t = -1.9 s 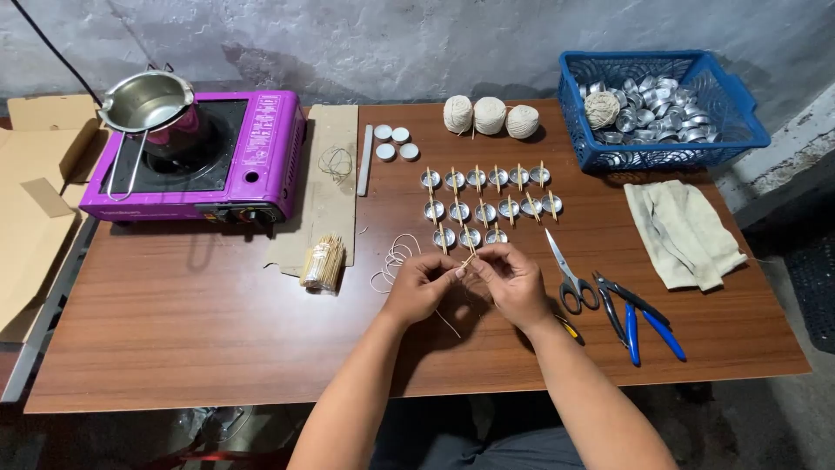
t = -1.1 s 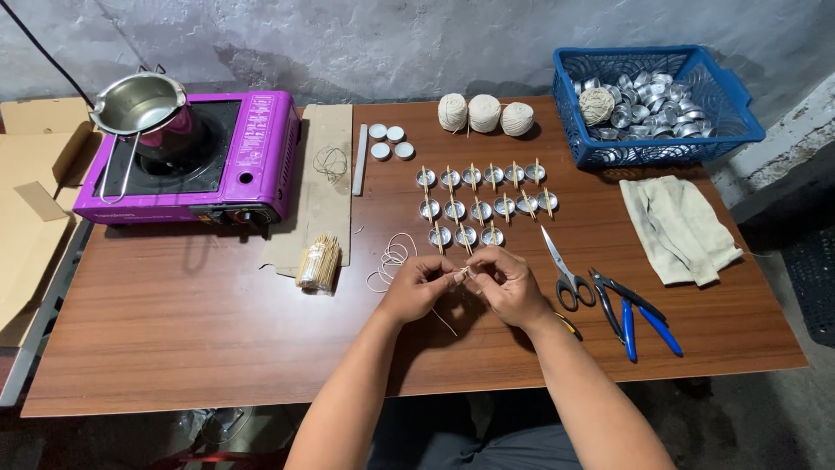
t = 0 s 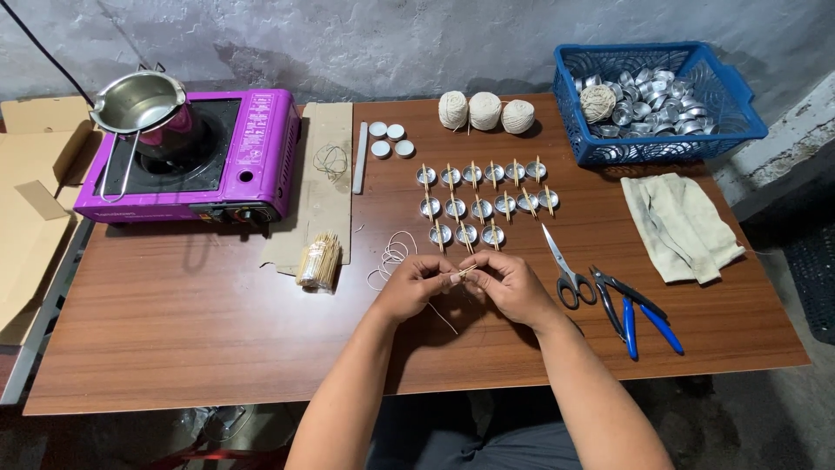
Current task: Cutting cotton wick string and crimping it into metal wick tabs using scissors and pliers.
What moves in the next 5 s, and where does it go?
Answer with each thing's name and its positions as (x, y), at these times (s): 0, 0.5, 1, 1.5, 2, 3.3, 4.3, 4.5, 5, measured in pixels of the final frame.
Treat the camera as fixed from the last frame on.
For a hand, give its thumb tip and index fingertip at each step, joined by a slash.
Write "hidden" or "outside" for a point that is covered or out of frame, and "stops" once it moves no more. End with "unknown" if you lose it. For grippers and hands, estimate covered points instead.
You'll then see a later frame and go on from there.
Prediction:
toothpick wick holder with cotton wick: (465, 272) (464, 272) (465, 271) (470, 278) (473, 269) (457, 258) (457, 280) (457, 283) (458, 294)
yellow-handled needle-nose pliers: (569, 321) (569, 321) (569, 321) (569, 321) (569, 321) (523, 310) (492, 312) (490, 315) (492, 321)
left hand: (461, 278)/(460, 279) (460, 277)/(460, 278) (456, 277)/(454, 281) (458, 283)/(458, 283) (458, 279)/(467, 272) (458, 265)/(460, 264) (455, 284)/(455, 287) (455, 288)/(455, 291) (455, 299)/(455, 302)
right hand: (465, 278)/(459, 275) (466, 272)/(460, 272) (466, 272)/(459, 272) (468, 281)/(466, 282) (476, 269)/(473, 271) (536, 341)/(535, 299) (503, 318)/(514, 337) (502, 323)/(516, 341) (502, 326)/(514, 344)

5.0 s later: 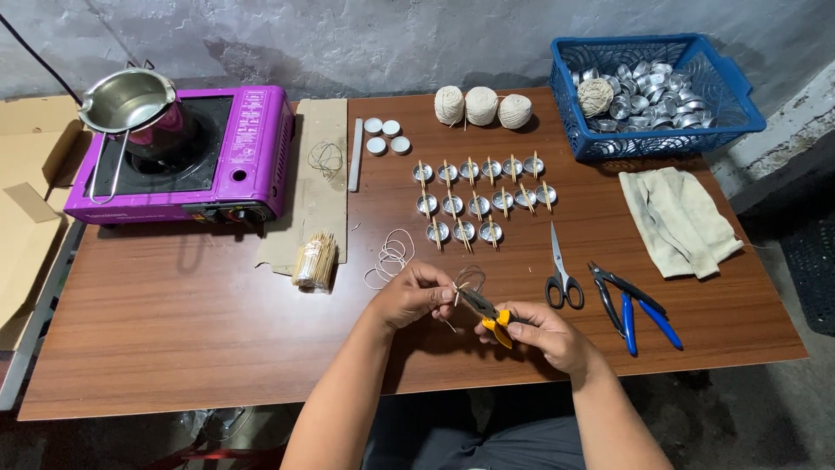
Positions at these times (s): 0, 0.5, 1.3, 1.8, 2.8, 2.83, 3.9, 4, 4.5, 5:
toothpick wick holder with cotton wick: (458, 291) (457, 293) (457, 284) (451, 272) (469, 286) (470, 286) (476, 297) (473, 301) (481, 292) (479, 283)
yellow-handled needle-nose pliers: (493, 319) (494, 318) (484, 318) (513, 296) (546, 298) stops
left hand: (455, 296)/(455, 299) (456, 297)/(456, 300) (460, 292)/(462, 289) (451, 277)/(449, 272) (472, 296)/(472, 286) (472, 297)/(473, 287) (470, 288)/(470, 275) (468, 287)/(466, 271) (479, 302)/(481, 289) (478, 305)/(471, 278)
right hand: (503, 323)/(516, 341) (504, 318)/(506, 335) (494, 304)/(499, 337) (521, 298)/(518, 324) (476, 292)/(476, 283) (475, 292)/(474, 285) (478, 299)/(479, 308) (473, 299)/(475, 309) (481, 289)/(479, 294) (486, 278)/(485, 285)

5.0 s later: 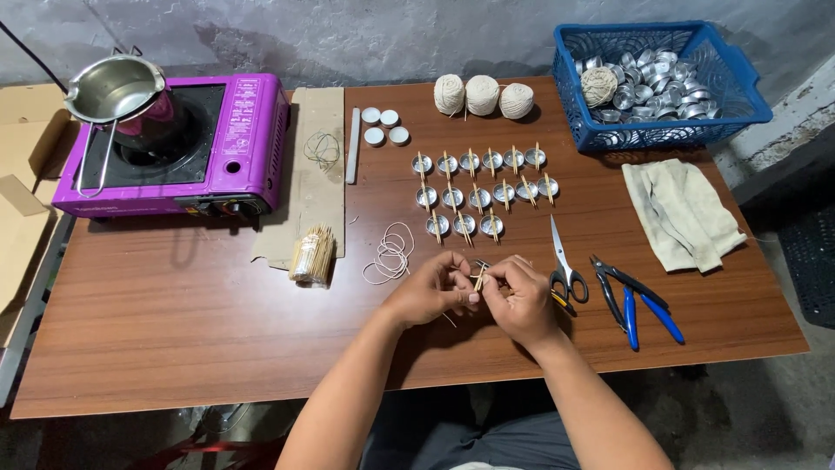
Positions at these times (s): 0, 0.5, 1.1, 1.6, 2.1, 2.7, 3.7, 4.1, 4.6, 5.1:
toothpick wick holder with cotton wick: (479, 279) (481, 278) (467, 262) (464, 263) (466, 268) (473, 276) (474, 277) (475, 277) (469, 272) (463, 270)
yellow-handled needle-nose pliers: (551, 295) (551, 295) (516, 288) (531, 295) (510, 315) (507, 332) (508, 326) (510, 323) (495, 323) (477, 324)
left hand: (478, 301)/(470, 273) (468, 271)/(472, 273) (473, 277)/(469, 272) (466, 271)/(466, 266) (467, 279)/(472, 270) (470, 286)/(475, 279) (472, 288)/(475, 282) (471, 287)/(476, 281) (469, 284)/(472, 277) (466, 278)/(476, 272)
right hand: (486, 274)/(485, 282) (487, 282)/(491, 285) (513, 299)/(512, 266) (531, 300)/(521, 275) (508, 321)/(491, 296) (509, 341)/(487, 310) (507, 335)/(489, 310) (505, 332)/(487, 323) (488, 326)/(472, 314) (472, 323)/(461, 329)

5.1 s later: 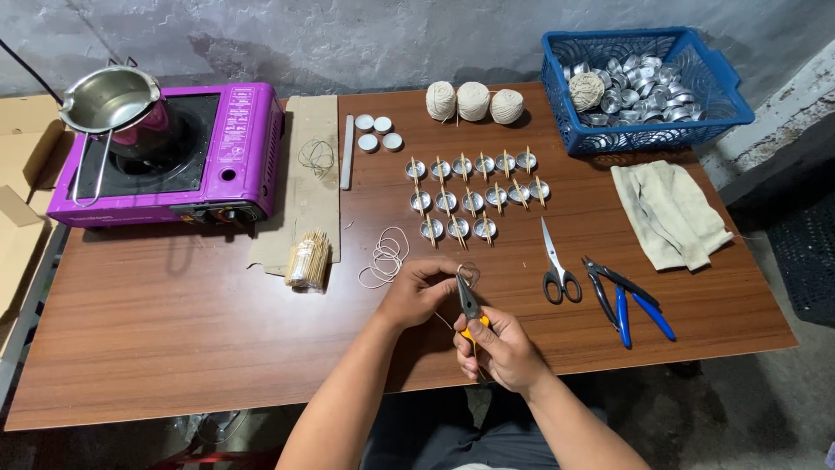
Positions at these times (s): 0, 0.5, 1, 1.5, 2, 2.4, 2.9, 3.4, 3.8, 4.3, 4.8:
yellow-handled needle-nose pliers: (474, 322) (470, 328) (473, 323) (488, 314) (477, 326) (474, 328) (485, 315) (489, 312) (478, 321) (511, 293) (503, 293)
left hand: (462, 279)/(472, 274) (440, 297)/(471, 274) (444, 275)/(451, 267) (446, 267)/(473, 286) (407, 251)/(477, 285) (450, 282)/(462, 277) (454, 274)/(459, 268) (470, 290)/(470, 270) (467, 278)/(467, 265) (464, 274)/(458, 258) (473, 285)/(465, 270)
right hand: (469, 324)/(458, 330) (466, 333)/(455, 339) (467, 329)/(459, 335) (480, 318)/(473, 322) (467, 330)/(463, 338) (463, 333)/(460, 339) (475, 319)/(470, 324) (479, 312)/(470, 316) (467, 335)/(459, 316) (503, 299)/(510, 274) (491, 301)/(497, 268)

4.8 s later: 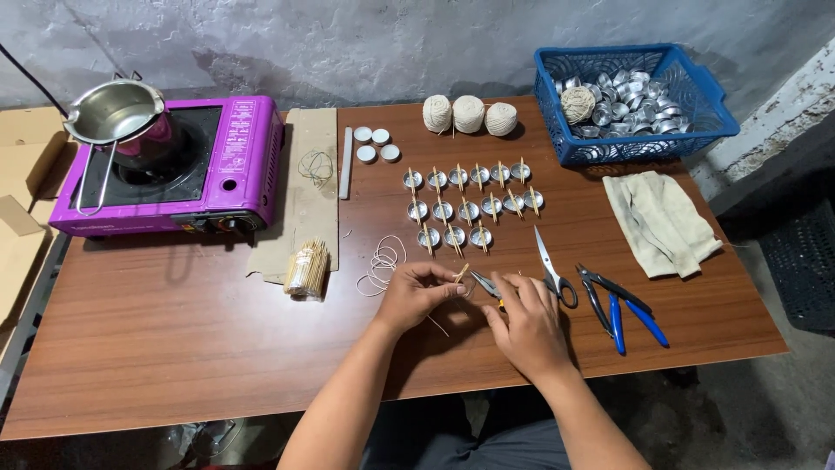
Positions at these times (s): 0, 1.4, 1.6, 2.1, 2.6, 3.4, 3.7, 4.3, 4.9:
yellow-handled needle-nose pliers: (498, 298) (517, 297) stops
right hand: (487, 306)/(492, 275) (473, 281)/(469, 267) (464, 288)/(463, 279) (471, 279)/(463, 289) (512, 237)/(509, 225) (579, 146)/(593, 138) (577, 142)/(580, 144) (590, 117)/(590, 124) (611, 110)/(601, 100)

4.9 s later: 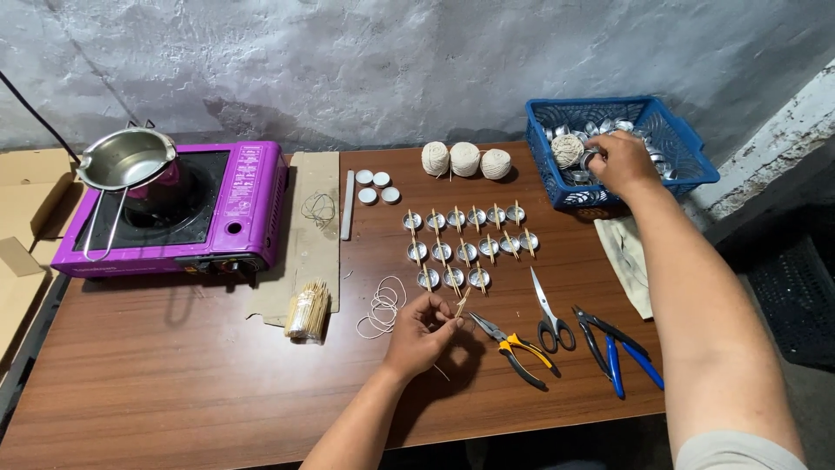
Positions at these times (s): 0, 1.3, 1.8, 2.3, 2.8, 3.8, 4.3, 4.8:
toothpick wick holder with cotton wick: (462, 303) (456, 299) (457, 299) (458, 298) (456, 301) (508, 276) stops
aluminium tealight cup: (591, 159) (510, 272) (505, 276) stops
left hand: (462, 322)/(451, 315) (457, 314)/(443, 307) (458, 313)/(443, 307) (459, 314)/(444, 308) (459, 317)/(441, 311) (467, 325)/(454, 315) (440, 300)/(431, 304) (430, 308)/(427, 310)
right hand: (598, 158)/(588, 149) (510, 279)/(515, 267) (511, 286)/(512, 270) (504, 290)/(509, 260) (459, 317)/(456, 310) (511, 288)/(515, 282) (474, 348)/(470, 340) (473, 364)/(464, 356)

